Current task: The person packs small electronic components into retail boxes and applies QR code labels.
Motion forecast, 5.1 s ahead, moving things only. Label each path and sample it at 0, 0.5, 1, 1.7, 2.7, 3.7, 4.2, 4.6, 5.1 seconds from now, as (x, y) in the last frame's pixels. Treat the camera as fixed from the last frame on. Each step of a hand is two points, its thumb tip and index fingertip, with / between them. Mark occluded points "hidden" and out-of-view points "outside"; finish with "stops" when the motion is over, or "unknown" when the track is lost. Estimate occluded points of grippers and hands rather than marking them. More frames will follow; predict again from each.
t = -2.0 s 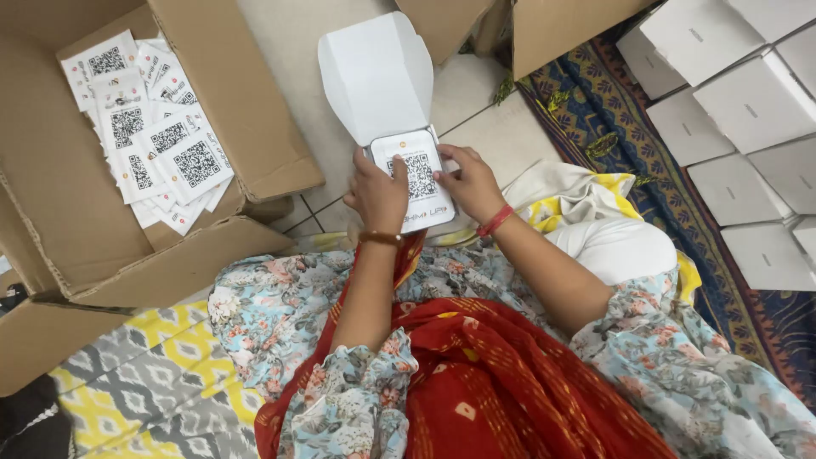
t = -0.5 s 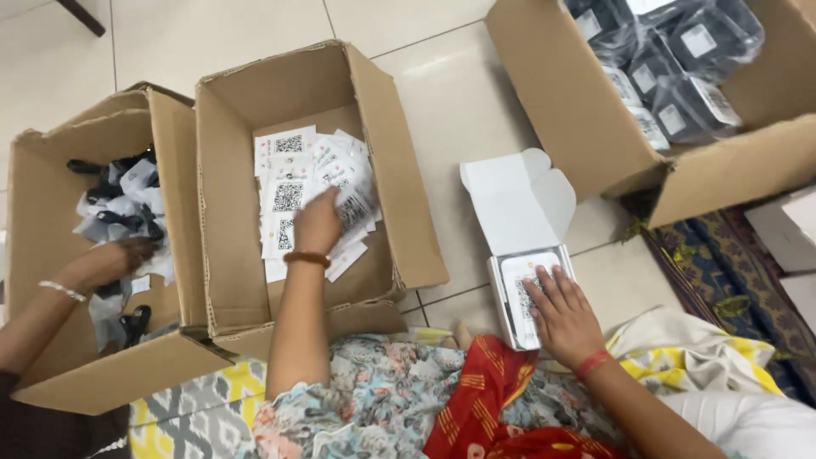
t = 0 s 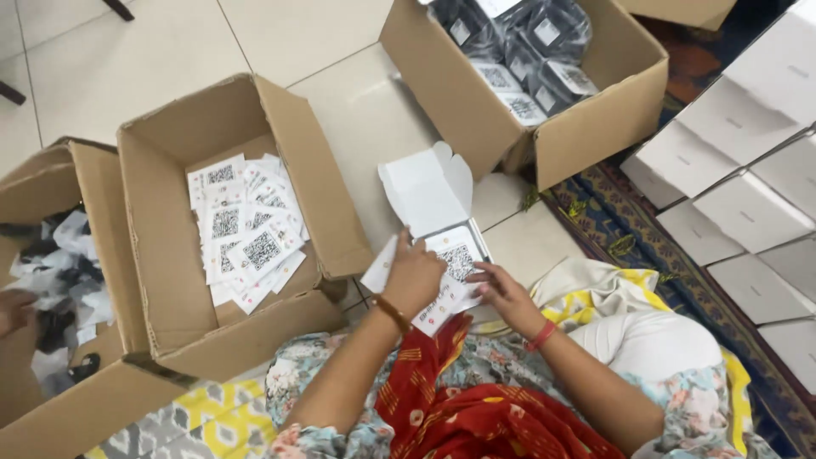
white retail box: (449, 249) (451, 248) (448, 248) (458, 246) (491, 272) (492, 274) (491, 279) (484, 280) (460, 293)
QR code label packet: (416, 286) (451, 259) (455, 262) (462, 265) hidden hidden hidden hidden hidden
left hand: (431, 269)/(438, 272) (467, 297)/(444, 266) (478, 301)/(454, 267) (490, 299)/(461, 267) (460, 308)/(423, 277) (449, 308)/(430, 287) (443, 324)/(427, 290) (477, 306)/(424, 279) (436, 322)/(416, 293)
right hand: (488, 281)/(479, 262) (479, 277)/(483, 260) (481, 218)/(487, 207) (484, 213)/(487, 201) (501, 264)/(500, 246) (511, 270)/(511, 251) (527, 284)/(521, 263) (553, 233)/(542, 222) (475, 303)/(463, 291)

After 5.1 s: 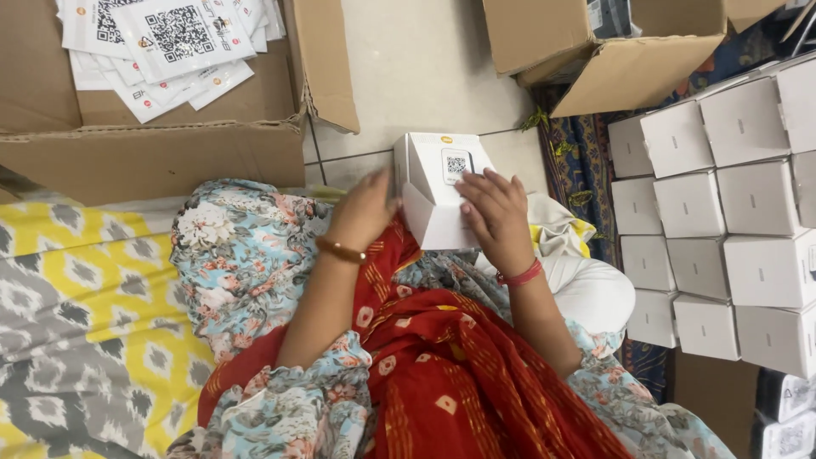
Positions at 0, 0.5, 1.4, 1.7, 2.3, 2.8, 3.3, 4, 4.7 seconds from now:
white retail box: (446, 189) (457, 157) (477, 181) (473, 188) (445, 181) (680, 251) outside hidden hidden
left hand: (399, 207)/(388, 167) (430, 189)/(402, 158) (431, 191)/(424, 156) (427, 198)/(423, 157) (426, 198)/(400, 141) (612, 270)/(654, 238) (739, 332)/(801, 319) (399, 208)/(402, 184) (404, 241)/(399, 211)
right hand: (465, 206)/(458, 188) (501, 173)/(511, 157) (525, 186)/(523, 163) (510, 208)/(517, 175) (478, 200)/(500, 162) (619, 299)/(686, 302) (790, 321)/outside (690, 268)/(745, 272) (408, 259)/(407, 227)

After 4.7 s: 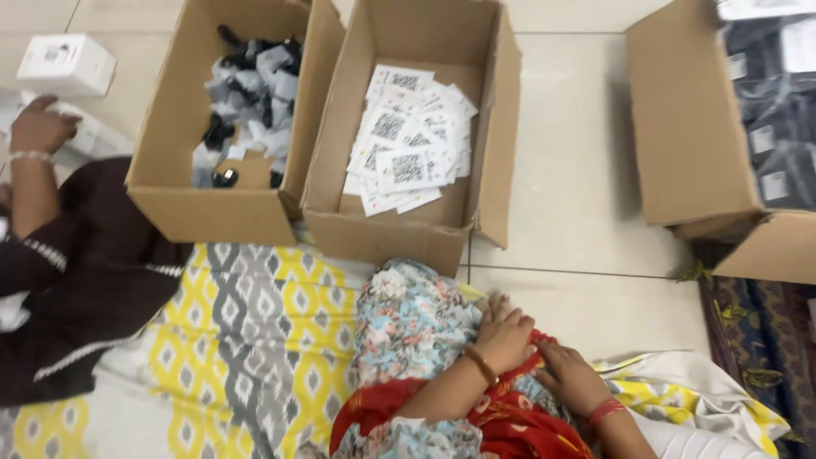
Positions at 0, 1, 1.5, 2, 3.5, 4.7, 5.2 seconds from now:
white retail box: hidden hidden (366, 339) (366, 339) (229, 334) (587, 295) (568, 305)
left hand: (532, 351)/(529, 322) (540, 360)/(542, 327) (554, 352)/(554, 325) (571, 341)/(572, 322) (266, 338)/(209, 306) (523, 368)/(526, 333) (520, 332)/(519, 302)
right hand: (536, 372)/(537, 339) outside unknown

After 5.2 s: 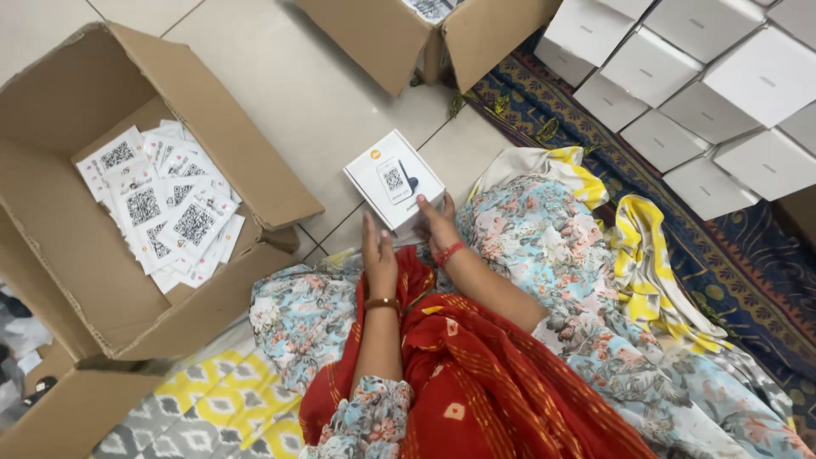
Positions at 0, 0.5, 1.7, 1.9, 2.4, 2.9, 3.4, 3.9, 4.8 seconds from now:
white retail box: (394, 180) (397, 179) (397, 192) (392, 185) (405, 193) (396, 188) (404, 197) (371, 163) (371, 163)
bagged QR speaker device: hidden hidden hidden hidden outside outside outside (362, 193) (406, 241)
left hand: (385, 231)/(365, 211) (389, 240)/(369, 209) (412, 238)/(380, 211) (410, 237)/(373, 209) (405, 217)/(371, 169) (384, 218)/(375, 180) (396, 217)/(383, 183) (325, 199)/(362, 170) (381, 203)/(377, 191)
right hand: (420, 196)/(444, 192) (434, 205)/(467, 171) (382, 166)/(380, 110) (414, 215)/(387, 178) (407, 131)/(389, 108) outside outside (439, 207)/(414, 191) (414, 206)/(406, 173)

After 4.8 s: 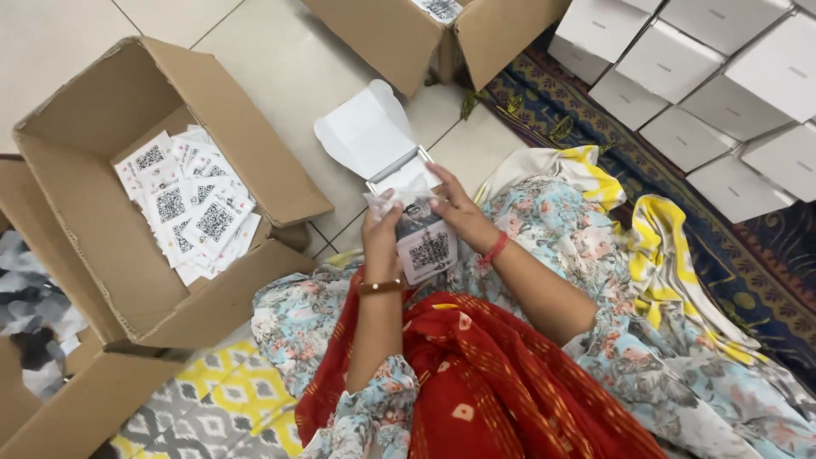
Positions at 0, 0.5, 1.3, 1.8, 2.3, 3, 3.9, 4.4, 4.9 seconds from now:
white retail box: (393, 168) (393, 168) (393, 168) (401, 180) (409, 185) (427, 179) (425, 171) (411, 172) (404, 164)
bagged QR speaker device: (423, 240) (435, 239) (417, 195) (426, 195) (421, 192) (425, 181) stops
QR code label packet: (216, 221) (216, 221) (216, 221) (216, 221) (216, 221) (217, 231) (199, 182) (421, 185) (401, 193)
left hand: (399, 202)/(396, 191) (371, 202)/(365, 198) (395, 176)/(381, 187) (408, 185)/(384, 176) (396, 204)/(377, 190) (211, 229)/(178, 207) (217, 226)/(202, 215) (428, 213)/(413, 190) (431, 228)/(405, 212)
right hand: (431, 204)/(423, 172) (431, 212)/(419, 175) (472, 156)/(462, 161) (436, 229)/(434, 172) (440, 240)/(432, 170) (437, 233)/(447, 162) (441, 225)/(446, 159) (441, 197)/(440, 165) (444, 172)/(448, 149)

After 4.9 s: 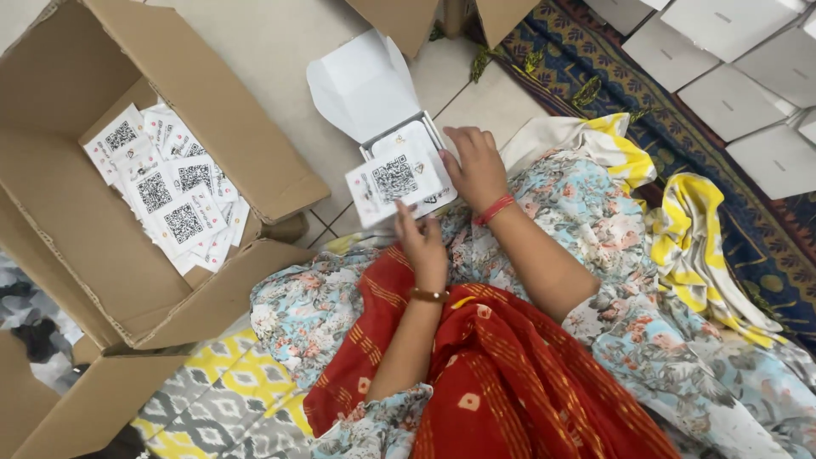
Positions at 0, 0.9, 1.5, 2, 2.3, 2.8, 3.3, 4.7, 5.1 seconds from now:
white retail box: (398, 143) (399, 159) (388, 154) (416, 185) (414, 190) (411, 192) (408, 189) (417, 187) (406, 188)
QR code label packet: (394, 180) (430, 175) (437, 179) (466, 223) stops
left hand: (427, 215)/(399, 198) (324, 115)/(317, 111) (364, 192)/(352, 191) (388, 216)/(375, 206) (400, 225)/(393, 221) (404, 227)/(401, 225) (428, 235)/(409, 223) (386, 215)/(383, 212) (381, 219)/(375, 214)
right hand: (443, 156)/(447, 130) (433, 209)/(409, 176) (438, 195)/(422, 172) (442, 171)/(440, 153) (441, 167)/(437, 152) (446, 176)/(445, 165) (505, 125)/(500, 98) (473, 199)/(456, 156) (449, 185)/(448, 164)

